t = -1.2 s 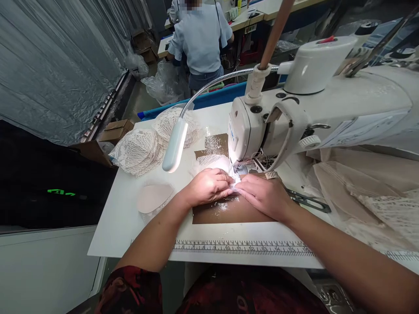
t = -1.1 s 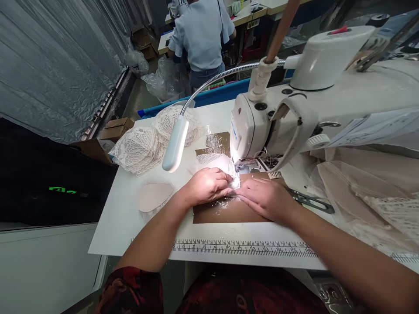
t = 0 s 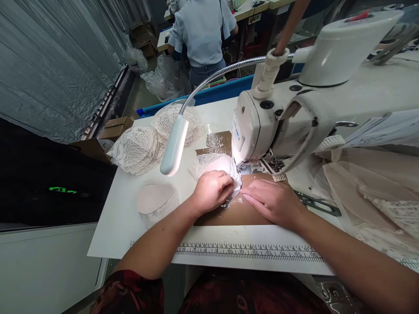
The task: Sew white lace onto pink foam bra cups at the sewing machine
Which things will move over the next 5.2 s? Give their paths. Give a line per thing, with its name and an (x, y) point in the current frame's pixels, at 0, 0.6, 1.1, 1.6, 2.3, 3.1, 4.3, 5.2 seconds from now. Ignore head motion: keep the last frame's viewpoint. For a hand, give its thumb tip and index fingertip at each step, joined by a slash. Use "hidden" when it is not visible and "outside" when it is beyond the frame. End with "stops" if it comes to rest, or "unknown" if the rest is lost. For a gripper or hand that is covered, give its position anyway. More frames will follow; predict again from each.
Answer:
pink foam bra cup with white lace: (219, 172) (219, 172) (219, 171) (216, 166) (212, 162) (201, 160) (194, 159) (194, 159)
pink foam bra cup with white lace: (155, 199) (155, 199) (155, 199) (155, 199) (155, 199) (155, 199) (234, 203) (240, 201)
left hand: (234, 186)/(231, 188) (238, 188)/(234, 189) (239, 190)/(239, 185) (238, 183)/(238, 176) (233, 176)/(235, 170) (211, 169)/(209, 157) (235, 185)/(227, 191) (238, 197)/(240, 182)
right hand: (247, 194)/(243, 196) (248, 191)/(242, 191) (251, 187)/(240, 183) (252, 186)/(240, 181) (251, 185)/(239, 179) (248, 187)/(239, 179) (248, 199)/(254, 207) (249, 188)/(242, 184)

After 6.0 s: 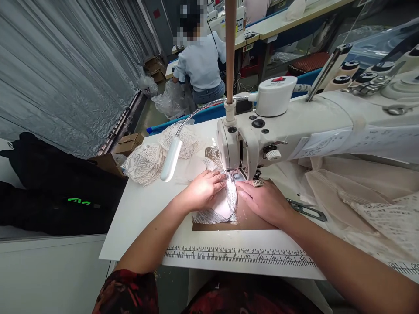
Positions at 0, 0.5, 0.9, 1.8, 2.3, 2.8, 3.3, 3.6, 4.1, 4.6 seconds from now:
pink foam bra cup with white lace: (220, 201) (220, 201) (219, 201) (218, 197) (217, 194) (217, 190) (215, 186) stops
left hand: (220, 193)/(230, 186) (231, 204)/(234, 192) (228, 200)/(229, 192) (224, 196)/(235, 189) (225, 195)/(234, 188) (226, 191)/(233, 183) (225, 191)/(230, 181) (226, 199)/(234, 190) (228, 197)/(234, 187) (231, 196)/(233, 181)

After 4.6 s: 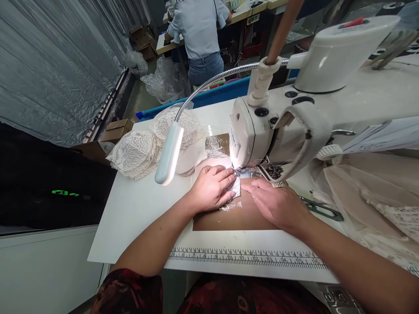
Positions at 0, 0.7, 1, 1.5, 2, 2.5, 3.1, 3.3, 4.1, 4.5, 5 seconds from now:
pink foam bra cup with white lace: (218, 179) (217, 179) (216, 177) (213, 169) (211, 166) (220, 190) (221, 188) (221, 188) (215, 182) stops
left hand: (237, 193)/(238, 175) (235, 194)/(239, 181) (233, 190)/(239, 181) (231, 184)/(238, 176) (230, 184)/(233, 170) (231, 192)/(233, 186) (239, 193)/(240, 181) (238, 192)/(240, 180) (230, 185)/(221, 195) (233, 186)/(220, 196) (235, 195)/(235, 196)
right hand: (257, 192)/(242, 187) (251, 201)/(240, 199) (252, 198)/(242, 197) (255, 187)/(239, 180) (255, 188)/(239, 182) (252, 193)/(239, 189) (253, 192)/(242, 191) (253, 192)/(241, 190) (246, 188)/(237, 185) (245, 186)/(242, 188) (247, 198)/(251, 207)

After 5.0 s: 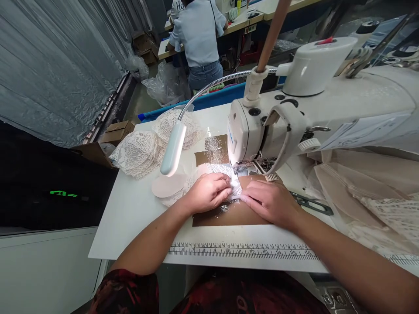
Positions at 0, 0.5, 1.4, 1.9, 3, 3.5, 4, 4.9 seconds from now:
pink foam bra cup with white lace: (215, 182) (214, 181) (213, 173) (211, 170) (202, 169) (203, 198) (207, 198) (210, 208)
dark metal thread snips: (311, 203) (311, 203) (311, 203) (311, 203) (311, 203) (311, 203) (311, 203) (279, 193)
left hand: (232, 190)/(233, 192) (235, 194)/(236, 183) (233, 188)/(236, 180) (228, 184)/(234, 175) (221, 175)/(223, 167) (226, 233)/(229, 221) (238, 254)/(238, 230) (212, 195)/(213, 185)
right hand: (244, 194)/(248, 203) (245, 197)/(246, 201) (247, 189)/(245, 194) (244, 190)/(237, 186) (241, 189)/(234, 180) (248, 203)/(233, 191) (249, 195)/(234, 187) (288, 204)/(269, 191)

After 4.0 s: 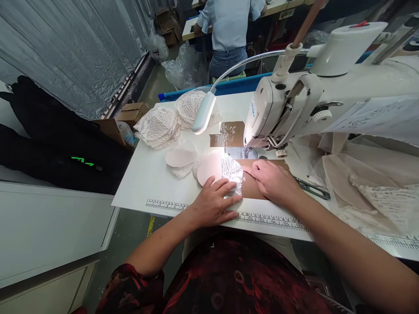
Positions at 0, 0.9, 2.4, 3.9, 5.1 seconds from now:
pink foam bra cup with white lace: (218, 172) (221, 178) (224, 187) (230, 187) (230, 187)
dark metal thread snips: (312, 188) (285, 175) (245, 169) (249, 169) (245, 171)
left hand: (239, 216)/(242, 200) (224, 167)/(225, 161) (238, 174)/(237, 179) (226, 175)/(228, 165) (238, 173)/(236, 178)
right hand: (257, 174)/(243, 168) (291, 183)/(275, 172) (241, 170)/(238, 172) (238, 174)/(242, 178) (239, 172)/(231, 172)

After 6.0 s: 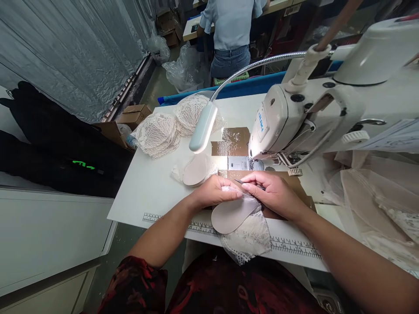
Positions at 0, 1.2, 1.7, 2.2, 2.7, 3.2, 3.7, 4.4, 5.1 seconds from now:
pink foam bra cup with white lace: (196, 170) (220, 197) (226, 202) (228, 205) (228, 207) (229, 210) (234, 209) (225, 206) (226, 204)
pink foam bra cup with white lace: (234, 215) (265, 233) stops
dark metal thread snips: (250, 184) (258, 187) (255, 180) (256, 180) (253, 184) (251, 187) (254, 184) (252, 183) (244, 182)
left hand: (243, 195)/(244, 194) (225, 175)/(221, 178) (240, 191)/(237, 179) (243, 188)/(243, 188) (244, 191)/(241, 193) (244, 194)/(232, 197) (229, 201)/(229, 194) (237, 190)/(234, 186) (240, 188)/(241, 186)
right hand: (244, 185)/(241, 185) (243, 189)/(245, 186) (242, 181)/(245, 190) (253, 182)/(243, 180) (246, 185)/(244, 189) (242, 187)/(239, 189) (241, 187)/(245, 192) (240, 183)/(243, 190) (243, 186)/(238, 183)

